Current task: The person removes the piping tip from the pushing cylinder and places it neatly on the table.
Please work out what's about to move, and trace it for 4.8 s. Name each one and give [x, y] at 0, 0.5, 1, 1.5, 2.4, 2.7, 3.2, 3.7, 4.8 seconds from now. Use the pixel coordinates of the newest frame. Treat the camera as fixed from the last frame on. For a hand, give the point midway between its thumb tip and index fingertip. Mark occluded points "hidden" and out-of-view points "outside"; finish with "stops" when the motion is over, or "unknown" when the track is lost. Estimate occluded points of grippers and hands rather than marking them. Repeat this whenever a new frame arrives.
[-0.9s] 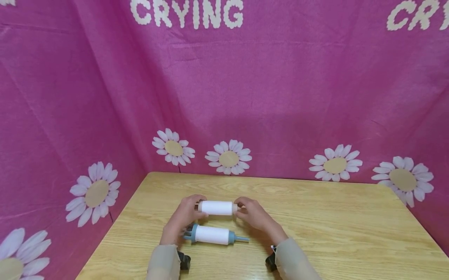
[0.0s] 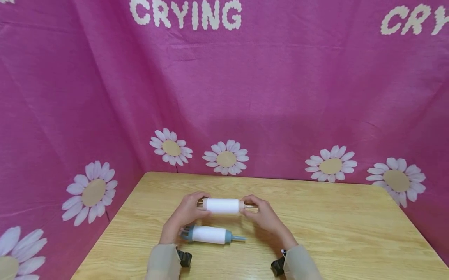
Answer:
white piping cylinder with pink plunger: [222, 205] [241, 206] [262, 210] [273, 211] [271, 214] [270, 214] [268, 214] [270, 217] [266, 216]
pink piping tip: [249, 206] [265, 207] [284, 212] [293, 214] stops
pink screw ring: [241, 206] [257, 207] [276, 211] [284, 213] stops
left hand: [216, 203] [230, 202] [246, 205] [254, 207] stops
right hand: [242, 203] [257, 204] [274, 207] [284, 209] [284, 213] [282, 212] [282, 212] [286, 207] [282, 210]

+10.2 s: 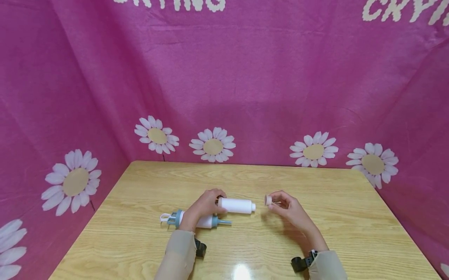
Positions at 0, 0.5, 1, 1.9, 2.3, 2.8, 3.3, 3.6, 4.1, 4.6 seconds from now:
pink piping tip: [277, 203] [277, 203] [273, 202] [265, 206] [265, 207] [263, 206] [262, 207] [260, 209] [252, 208] [252, 206]
pink screw ring: [269, 200] [268, 200] [265, 200] [257, 205] [257, 205] [257, 204] [256, 207] stops
left hand: [230, 202] [230, 199] [238, 192] [255, 201] [257, 203] [256, 201] [256, 203] stops
right hand: [269, 199] [268, 199] [266, 198] [259, 204] [259, 203] [266, 203] [266, 207] [264, 208] [260, 203] [259, 203]

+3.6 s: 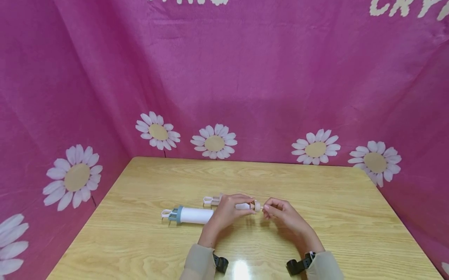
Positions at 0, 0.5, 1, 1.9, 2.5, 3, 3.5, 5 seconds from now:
pink piping tip: [262, 207] [253, 206] [253, 203] [252, 201] [257, 201] [265, 202] [273, 203] [279, 206]
pink screw ring: [257, 207] [257, 206] [260, 205] [266, 203] [280, 203] [294, 204] [309, 206] [314, 210]
left hand: [257, 202] [256, 202] [255, 202] [249, 199] [255, 198] [263, 200] [271, 200] [278, 203]
right hand: [265, 206] [261, 200] [260, 201] [266, 199] [280, 199] [293, 200] [307, 202] [312, 207]

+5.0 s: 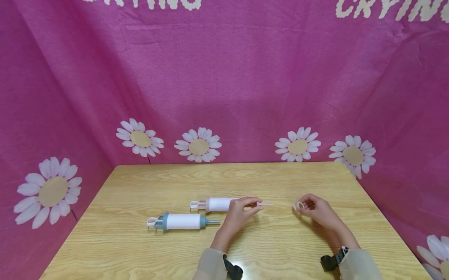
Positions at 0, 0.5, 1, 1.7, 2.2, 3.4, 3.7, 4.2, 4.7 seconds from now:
left hand: [263, 202] [265, 203] [269, 205] [272, 208] [270, 209] [268, 208] [269, 206] [264, 200] [241, 195]
right hand: [297, 203] [297, 206] [297, 207] [297, 206] [297, 206] [297, 203] [299, 197] [286, 196] [264, 198]

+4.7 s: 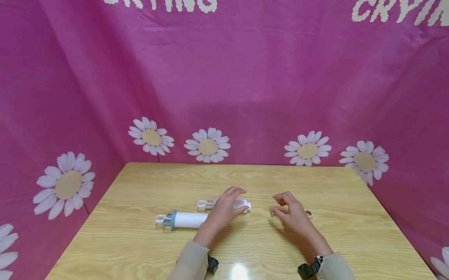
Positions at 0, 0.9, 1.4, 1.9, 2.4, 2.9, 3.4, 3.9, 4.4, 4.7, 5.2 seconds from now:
white piping cylinder with blue ends: [191, 220] [191, 220] [191, 219] [191, 220] [190, 219] [194, 217] [211, 216] [231, 217] [247, 217] stops
left hand: [249, 196] [201, 205] [185, 212] [183, 215] [182, 215] [184, 213] [200, 212] [218, 211] [233, 212] stops
right hand: [272, 200] [231, 209] [217, 215] [214, 219] [214, 216] [218, 214] [235, 214] [255, 215] [270, 216] [271, 215] [270, 209]

